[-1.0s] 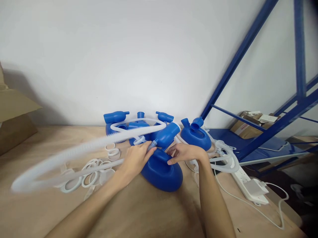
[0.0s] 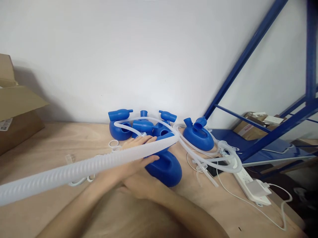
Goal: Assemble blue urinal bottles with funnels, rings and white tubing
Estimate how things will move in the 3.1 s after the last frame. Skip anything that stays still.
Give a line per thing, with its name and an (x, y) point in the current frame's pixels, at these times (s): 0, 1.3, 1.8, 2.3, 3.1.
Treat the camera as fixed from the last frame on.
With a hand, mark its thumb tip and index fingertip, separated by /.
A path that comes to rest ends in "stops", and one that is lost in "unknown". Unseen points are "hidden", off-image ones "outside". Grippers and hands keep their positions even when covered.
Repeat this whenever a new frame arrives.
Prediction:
blue urinal bottle: (165, 169) (157, 174) (158, 175) (158, 177) (157, 178)
blue funnel with white rim: (164, 139) (158, 145) stops
white corrugated tube: (55, 178) (75, 165) (66, 147) (65, 140) (72, 159)
left hand: (158, 157)/(159, 140) (154, 154)/(155, 134) (153, 157)/(158, 133) (154, 157)/(157, 136) (155, 157)/(159, 138)
right hand: (118, 189)/(116, 176) (167, 130)/(157, 134) unknown

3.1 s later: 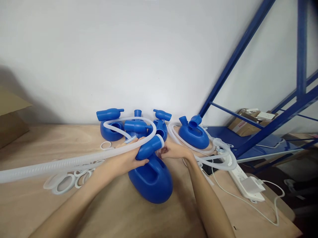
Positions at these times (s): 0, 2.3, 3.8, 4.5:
blue urinal bottle: (152, 180) (154, 184) (158, 178) (50, 103)
blue funnel with white rim: (150, 147) hidden hidden (30, 38)
white corrugated tube: (50, 167) hidden hidden outside
right hand: (160, 157)/(158, 157) (157, 160)/(155, 150) (157, 168)/(161, 166) (16, 70)/(66, 87)

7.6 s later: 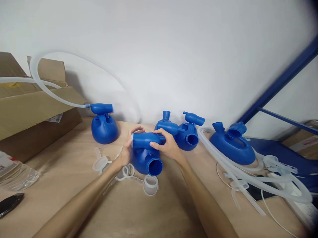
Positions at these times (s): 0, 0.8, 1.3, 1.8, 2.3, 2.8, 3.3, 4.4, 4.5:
blue urinal bottle: (147, 160) (158, 178) (183, 178) (181, 179) (182, 183) stops
blue funnel with white rim: (147, 140) (159, 150) (183, 156) (181, 156) stops
white plastic ring: (151, 182) (151, 182) (148, 169) (145, 158) (143, 149) (147, 141) hidden (151, 164) (150, 165)
translucent lid with strap: (151, 190) (151, 190) (146, 180) (143, 173) (141, 167) stops
right hand: (150, 143)/(151, 134) (158, 157)/(166, 142) (196, 148)/(188, 137) (182, 171)/(176, 154) (177, 173)/(178, 163) (177, 173)/(175, 161) (177, 173)/(176, 161) (177, 173)/(174, 155) (177, 173)/(174, 155)

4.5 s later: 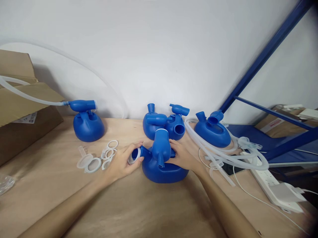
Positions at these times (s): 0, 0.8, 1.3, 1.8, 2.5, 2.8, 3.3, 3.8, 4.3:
blue urinal bottle: (164, 168) (166, 168) (165, 169) (164, 164) (159, 161) stops
blue funnel with white rim: (162, 145) (161, 150) (160, 147) (164, 132) (282, 139) outside (280, 140) (239, 134) (239, 131)
white plastic ring: (135, 155) (139, 154) (141, 153) (139, 154) (134, 147) stops
white corrugated tube with cap: (219, 156) (219, 156) (219, 156) (219, 156) (219, 156) (223, 150) (245, 154) (250, 157) (245, 149)
left hand: (142, 156)/(144, 145) (148, 159)/(152, 150) (148, 158)/(149, 149) (149, 159)/(147, 152) (203, 170)/(203, 167) (233, 171)/(232, 164) (214, 126)/(227, 111) (230, 117)/(225, 109) (216, 103)/(210, 117)
right hand: (160, 160)/(158, 145) (161, 161)/(155, 144) (160, 164)/(154, 136) (165, 130)/(167, 120) (277, 163)/(313, 105) outside outside/(256, 115) (269, 123)/(218, 115) (273, 121)/(224, 113)

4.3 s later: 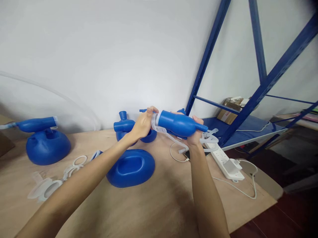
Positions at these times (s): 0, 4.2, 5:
blue funnel with white rim: (179, 124) (163, 150) (162, 149)
white corrugated tube with cap: (171, 138) outside outside
left hand: (151, 105)/(160, 117) (54, 154)/(62, 128) (112, 160)/(110, 144)
right hand: (193, 112)/(170, 111) (153, 141)/(152, 133) (131, 166)/(134, 153)

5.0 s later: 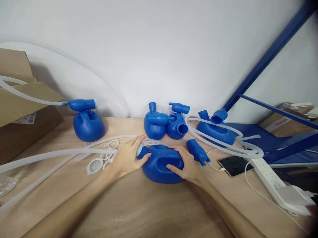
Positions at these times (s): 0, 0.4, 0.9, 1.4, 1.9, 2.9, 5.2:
blue urinal bottle: (163, 165) (163, 165) (164, 169) (164, 170) (162, 171) (166, 156) (151, 166)
white corrugated tube with cap: (50, 155) (39, 144) (39, 153) (51, 139) (55, 141) (17, 109) (39, 129)
left hand: (148, 154)/(145, 137) (146, 154)/(151, 138) (147, 151)/(153, 150) (146, 150)/(152, 152) (145, 146)/(144, 147) (109, 126)/(107, 105) (97, 156)/(105, 156)
right hand: (166, 164)/(169, 150) (167, 165)/(168, 150) (154, 142)/(151, 139) (149, 152)/(147, 147) (148, 152)/(144, 145) (164, 135)/(162, 132) (199, 155)/(194, 138)

